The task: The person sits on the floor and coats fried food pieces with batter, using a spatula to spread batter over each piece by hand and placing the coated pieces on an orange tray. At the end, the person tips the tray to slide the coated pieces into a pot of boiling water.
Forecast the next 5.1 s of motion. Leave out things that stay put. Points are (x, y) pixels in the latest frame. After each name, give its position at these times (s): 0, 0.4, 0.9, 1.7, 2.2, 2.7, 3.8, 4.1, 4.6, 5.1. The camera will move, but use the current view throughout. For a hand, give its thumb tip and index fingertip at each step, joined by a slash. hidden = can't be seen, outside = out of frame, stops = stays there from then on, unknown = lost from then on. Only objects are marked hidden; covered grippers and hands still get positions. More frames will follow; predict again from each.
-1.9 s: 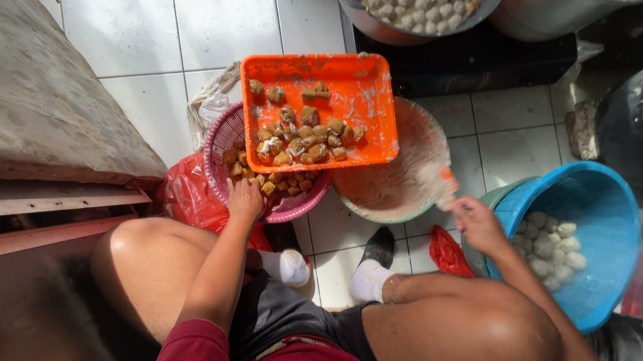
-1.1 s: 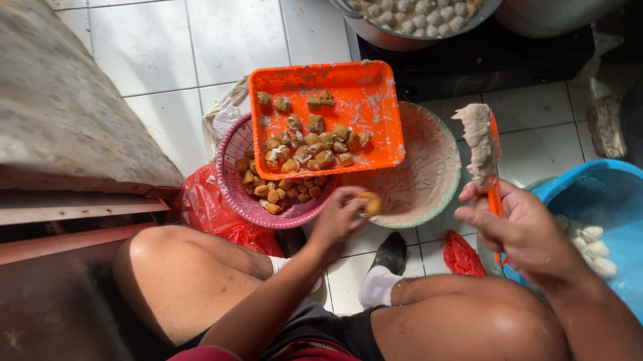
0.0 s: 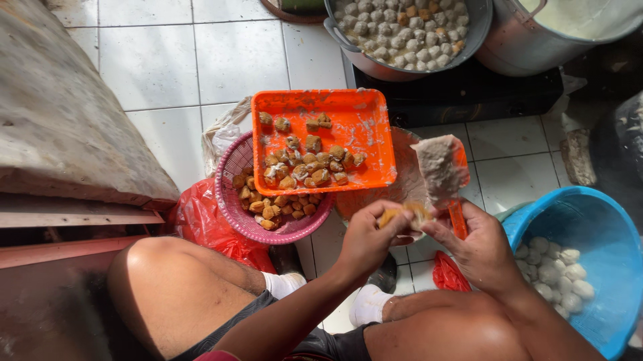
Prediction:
orange spatula: (448, 186) (420, 197) (437, 198) (492, 162) (395, 218) (392, 230) (444, 178) (449, 178) (421, 191) (432, 183)
fried tofu piece: (404, 215) (394, 198) (388, 205) (278, 154) hidden hidden hidden hidden hidden hidden
fried tofu piece: hidden hidden hidden hidden hidden hidden (416, 227) (420, 227) (394, 177) (393, 197)
left hand: (407, 211)/(411, 214) (395, 207)/(397, 186) (397, 223)/(393, 186) (282, 153)/(272, 145) (292, 222)/(284, 219) (278, 212)/(275, 195) (416, 240)/(416, 219) (407, 226)/(412, 211) (388, 187)/(389, 174) (390, 220)/(378, 164)
right hand: (433, 228)/(434, 219) (443, 218)/(427, 219) (453, 219)/(465, 208) (496, 188)/(475, 196) (421, 231)/(414, 224) (410, 242)/(403, 242) (419, 235)/(433, 219) (429, 226)/(434, 217) (439, 213)/(423, 221) (447, 205)/(453, 192)

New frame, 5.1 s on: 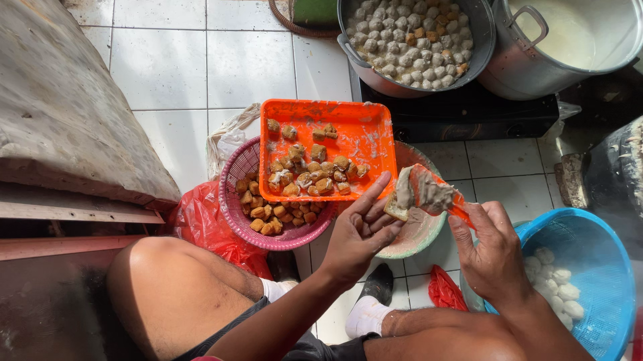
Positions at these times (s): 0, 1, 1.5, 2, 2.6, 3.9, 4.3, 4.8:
orange spatula: (438, 197) (467, 195) (487, 183) (484, 177) (384, 246) (469, 190) (462, 183) (475, 193)
fried tofu piece: (397, 209) (270, 141) stops
fried tofu piece: hidden hidden hidden hidden hidden (418, 230) (423, 238) (415, 196)
left hand: (397, 231)/(386, 175) (286, 130)/(263, 114) (289, 204)/(283, 192) (278, 215)/(275, 208) (271, 217)/(270, 213) (427, 228)/(426, 235) (412, 229)/(419, 243) (411, 198)/(405, 202)
right hand: (452, 219)/(458, 207) (480, 220)/(451, 227) (497, 212)/(473, 219) (480, 207)/(481, 196) (403, 258)/(390, 251) (437, 242)/(446, 229) (443, 236)/(445, 228) (465, 228)/(458, 239)

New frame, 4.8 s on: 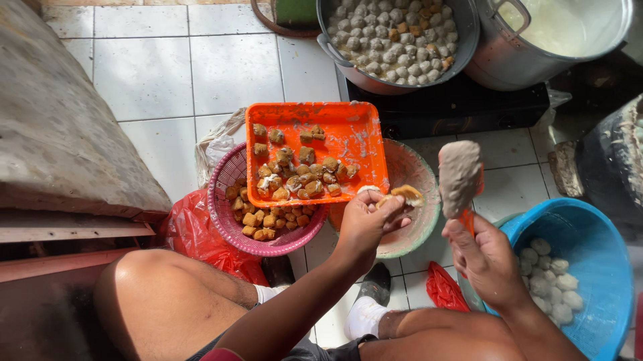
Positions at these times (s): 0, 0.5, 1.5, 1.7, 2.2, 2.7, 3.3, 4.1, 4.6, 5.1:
orange spatula: (462, 191) (439, 193) (486, 195) (498, 192) (489, 185) (488, 185) (488, 186) (374, 243) (389, 245) (449, 179)
fried tofu piece: (405, 195) (406, 199) (293, 147) (296, 142) stops
fried tofu piece: hidden hidden hidden hidden hidden hidden hidden hidden (270, 239) (426, 217)
left hand: (398, 199)/(392, 203) (412, 213)/(403, 170) (310, 145)/(286, 129) (288, 159)/(294, 181) (272, 222)/(268, 227) (241, 197)/(245, 208) (252, 202)/(244, 198) (254, 231)/(256, 229) (272, 237)/(271, 231) (426, 220)/(423, 210)
right hand: (454, 227)/(447, 237) (463, 222)/(456, 216) (499, 219)/(474, 228) (510, 218)/(487, 230) (501, 214)/(481, 227) (502, 213)/(483, 229) (499, 208)/(475, 219) (394, 250)/(379, 242) (404, 256)/(397, 257) (425, 234)/(440, 221)

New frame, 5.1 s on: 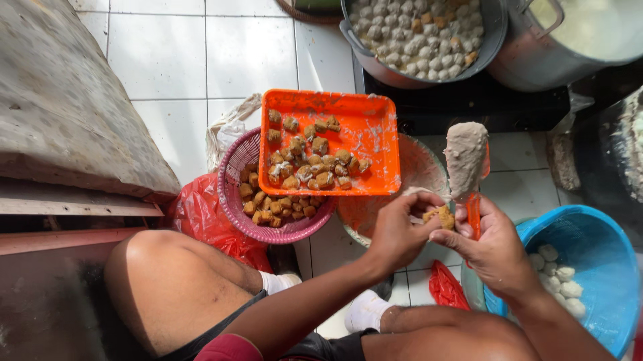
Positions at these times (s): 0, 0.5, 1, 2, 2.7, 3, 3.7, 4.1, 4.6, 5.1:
orange spatula: (468, 178) (459, 181) (433, 192) (430, 201) (516, 183) (506, 180) (490, 175) (402, 232) (375, 242) (455, 201)
fried tofu piece: (440, 216) (428, 228) (396, 184) (369, 183) (359, 178) stops
left hand: (440, 219)/(437, 208) (425, 230)/(432, 232) (395, 186)/(394, 190) (384, 198)/(367, 156) (333, 205)/(342, 182) (281, 217)/(284, 199) (279, 221)/(283, 214) (273, 228)/(269, 218) (274, 226)/(261, 223) (319, 242)/(318, 235)
right hand: (439, 233)/(455, 221) (444, 223)/(441, 214) (455, 223)/(432, 226) (457, 224)/(466, 214) (528, 206)/(500, 227) (522, 202)/(496, 224) (497, 199)/(480, 200) (427, 241)/(417, 236) (396, 250)/(389, 243) (469, 231)/(463, 229)

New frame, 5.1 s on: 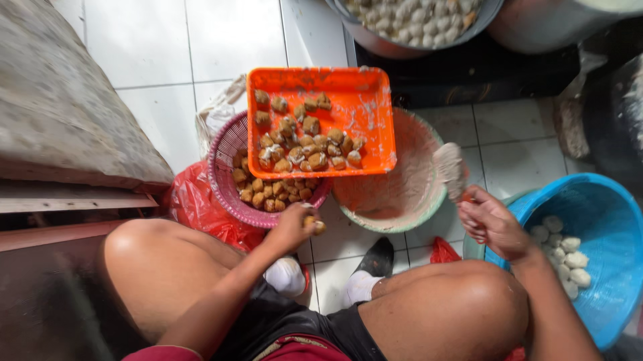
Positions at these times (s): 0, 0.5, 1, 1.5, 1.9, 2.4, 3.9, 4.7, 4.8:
orange spatula: (452, 175) (473, 168) (441, 160) (420, 167) (402, 161) (396, 180) (460, 162) (422, 173) (422, 170)
fried tofu piece: (314, 225) (426, 196) (415, 189) (384, 155) (384, 162) (361, 165) (334, 110) stops
left hand: (316, 224)/(314, 217) (435, 199)/(434, 196) (403, 184)/(409, 186) (371, 156)/(375, 155) (377, 169)/(376, 142) (366, 174)/(369, 159) (309, 197)/(302, 199) (382, 193)/(382, 202) (379, 190)/(376, 197)
right hand: (467, 206)/(461, 204) (437, 208)/(453, 201) (423, 188)/(424, 182) (427, 187)/(406, 196) (417, 187)/(414, 182) (407, 199)/(415, 192) (456, 181)/(439, 187) (394, 209)/(399, 201) (394, 211)/(400, 198)

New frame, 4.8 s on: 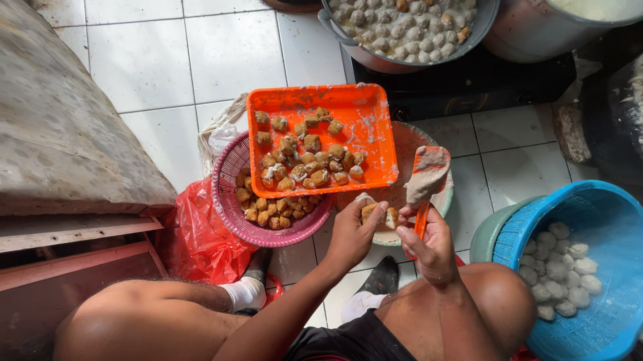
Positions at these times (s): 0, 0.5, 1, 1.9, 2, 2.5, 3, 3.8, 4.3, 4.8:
orange spatula: (426, 187) (421, 190) (402, 193) (476, 185) (504, 188) (410, 208) (365, 226) (442, 185) (421, 194) (436, 192)
fried tofu piece: (380, 215) (381, 206) (390, 203) (316, 144) (324, 142) stops
fried tofu piece: hidden hidden hidden hidden hidden hidden hidden hidden (358, 224) (407, 233)
left hand: (383, 207)/(381, 214) (379, 205)/(381, 203) (386, 222)/(378, 173) (323, 147)/(300, 119) (319, 149)/(311, 127) (293, 221)/(286, 211) (265, 215)/(261, 215) (290, 235)/(279, 224) (358, 224)/(353, 220) (398, 228)/(402, 233)
right hand: (400, 229)/(405, 216) (407, 220)/(403, 222) (413, 213)/(405, 210) (473, 208)/(449, 208) (495, 209)/(467, 204) (402, 207)/(397, 202) (376, 234)/(372, 229) (449, 212)/(439, 208) (408, 230)/(408, 230) (415, 230)/(416, 226)

